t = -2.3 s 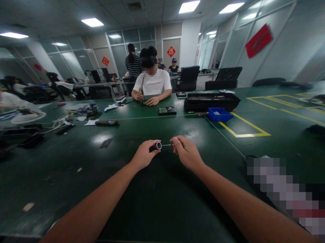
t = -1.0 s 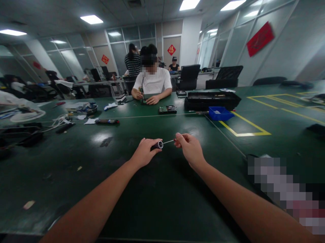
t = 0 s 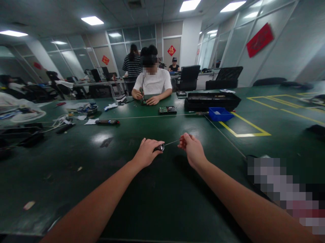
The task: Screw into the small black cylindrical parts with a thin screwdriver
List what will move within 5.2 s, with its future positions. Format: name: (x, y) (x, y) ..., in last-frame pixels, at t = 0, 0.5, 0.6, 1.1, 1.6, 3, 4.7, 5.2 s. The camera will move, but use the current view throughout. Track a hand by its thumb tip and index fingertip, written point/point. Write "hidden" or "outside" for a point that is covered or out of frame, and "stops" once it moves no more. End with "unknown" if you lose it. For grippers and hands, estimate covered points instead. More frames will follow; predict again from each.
small black cylindrical part: (159, 147) (159, 147) (159, 147) (159, 147) (156, 143) (138, 137) hidden hidden
left hand: (161, 151)/(164, 142) (161, 151)/(165, 142) (161, 151)/(165, 143) (160, 151)/(164, 144) (158, 147)/(160, 139) (141, 130)/(143, 131) unknown
right hand: (184, 132)/(181, 137) (179, 133)/(177, 137) (179, 134)/(176, 138) (177, 136)/(176, 140) stops

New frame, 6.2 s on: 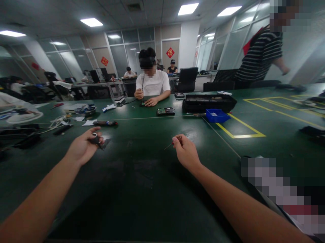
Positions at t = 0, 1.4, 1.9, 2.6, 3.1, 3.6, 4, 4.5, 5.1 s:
small black cylindrical part: (94, 139) (154, 146) stops
left hand: (97, 137)/(99, 129) (157, 150)/(159, 142) stops
right hand: (174, 137)/(172, 141) (173, 138)/(171, 139) (174, 137)/(173, 139) (171, 141)/(170, 141) (170, 142)/(167, 140) (175, 136)/(173, 138) (180, 135)/(178, 139) (173, 137)/(172, 140) (175, 136)/(173, 139)

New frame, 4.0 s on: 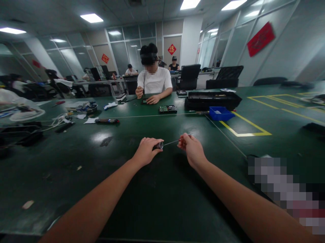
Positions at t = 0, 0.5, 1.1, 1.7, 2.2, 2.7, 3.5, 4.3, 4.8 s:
right hand: (183, 133)/(181, 137) (177, 135)/(175, 138) (179, 134)/(176, 137) (175, 134)/(176, 140) (177, 135)/(176, 137) (184, 132)/(181, 137) (176, 135)/(175, 137) (182, 132)/(180, 136) (179, 133)/(177, 136)

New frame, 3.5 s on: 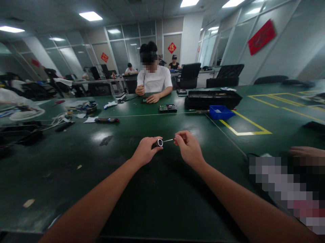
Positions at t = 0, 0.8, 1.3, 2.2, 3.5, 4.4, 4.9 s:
right hand: (176, 134)/(175, 137) (182, 131)/(180, 135) (179, 132)/(177, 135) (177, 135)/(173, 137) (180, 132)/(178, 135) (174, 137)/(173, 139) (177, 135)/(174, 139)

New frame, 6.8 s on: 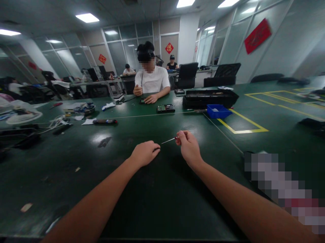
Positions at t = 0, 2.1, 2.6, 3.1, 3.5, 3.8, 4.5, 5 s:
small black cylindrical part: (155, 148) hidden hidden hidden (96, 137) (133, 137) (150, 145) (153, 145)
right hand: (179, 131)/(176, 135) (178, 132)/(175, 137) (178, 132)/(175, 137) (178, 132)/(175, 137) (178, 132)/(175, 137) (178, 132)/(176, 137) (172, 135)/(172, 141) (173, 134)/(172, 136)

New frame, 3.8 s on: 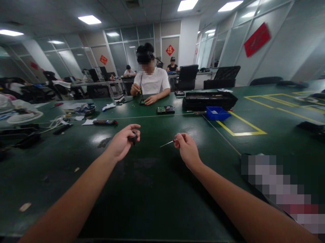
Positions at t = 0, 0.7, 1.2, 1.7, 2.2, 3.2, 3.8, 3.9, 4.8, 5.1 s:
small black cylindrical part: (133, 138) (150, 146) (152, 146) stops
thin red-handled screwdriver: (173, 141) (169, 145) (169, 141) (167, 144) (168, 143) (168, 145) (171, 144) (171, 142) (169, 144) (169, 141)
left hand: (134, 135)/(138, 127) (152, 149)/(155, 143) (155, 150)/(158, 141) stops
right hand: (177, 133)/(175, 138) (171, 136)/(171, 143) (173, 136)/(171, 138) (169, 137)/(176, 149) (170, 139)/(167, 143) (171, 139)/(168, 139) (177, 133)/(175, 139) (177, 133)/(174, 138) (170, 139)/(169, 141) (172, 136)/(170, 138)

